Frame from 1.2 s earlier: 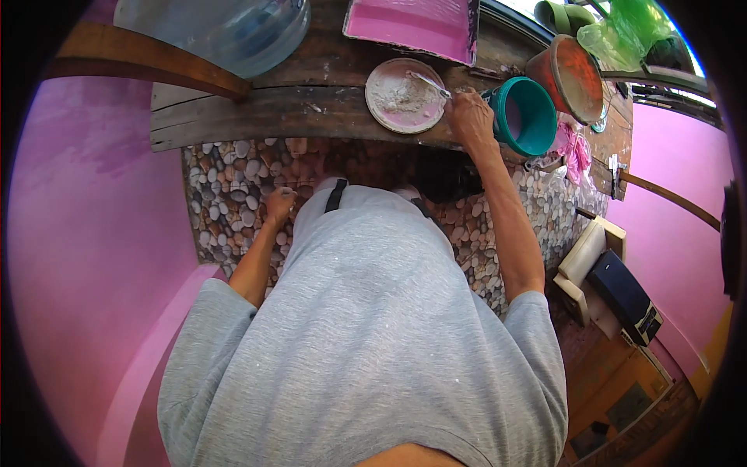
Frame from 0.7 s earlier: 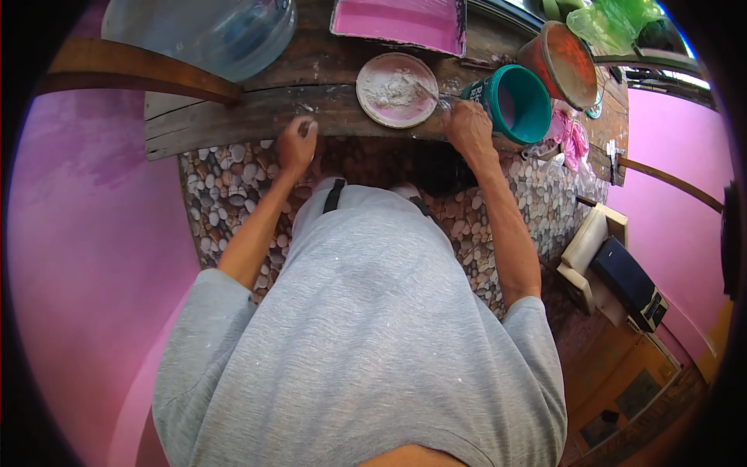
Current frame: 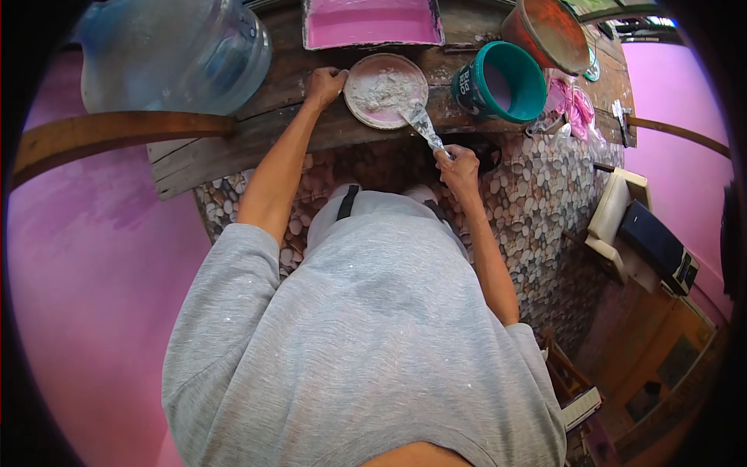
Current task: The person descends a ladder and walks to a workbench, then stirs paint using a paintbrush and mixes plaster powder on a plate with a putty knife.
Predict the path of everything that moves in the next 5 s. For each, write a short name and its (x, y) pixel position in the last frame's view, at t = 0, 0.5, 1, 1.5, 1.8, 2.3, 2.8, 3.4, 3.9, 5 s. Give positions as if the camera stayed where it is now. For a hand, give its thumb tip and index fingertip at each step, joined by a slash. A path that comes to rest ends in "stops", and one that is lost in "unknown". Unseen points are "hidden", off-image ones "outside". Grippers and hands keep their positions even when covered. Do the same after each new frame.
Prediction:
metal putty knife: (427, 131) (436, 138) (418, 132) (427, 136) (412, 145) (413, 122) (423, 124) (415, 125) (397, 114) (396, 111)
round pink plate of plaster powder: (386, 91) (387, 96) (380, 97) (376, 99) (379, 101) (377, 101) (374, 99) stops
left hand: (347, 71)/(341, 77) (347, 80)/(347, 88) (337, 101)/(342, 101) (336, 110)/(342, 112) (341, 115)/(347, 115) (340, 116)/(346, 115) (337, 112)/(342, 111) stops
right hand: (440, 150)/(440, 159) (449, 156)/(451, 155) (432, 151)/(430, 154) (441, 155)/(443, 153) (427, 164)/(427, 165) (424, 147)/(430, 141) (433, 147)/(438, 140) (427, 145)/(431, 139) (411, 139)/(416, 135) (411, 134)/(416, 133)

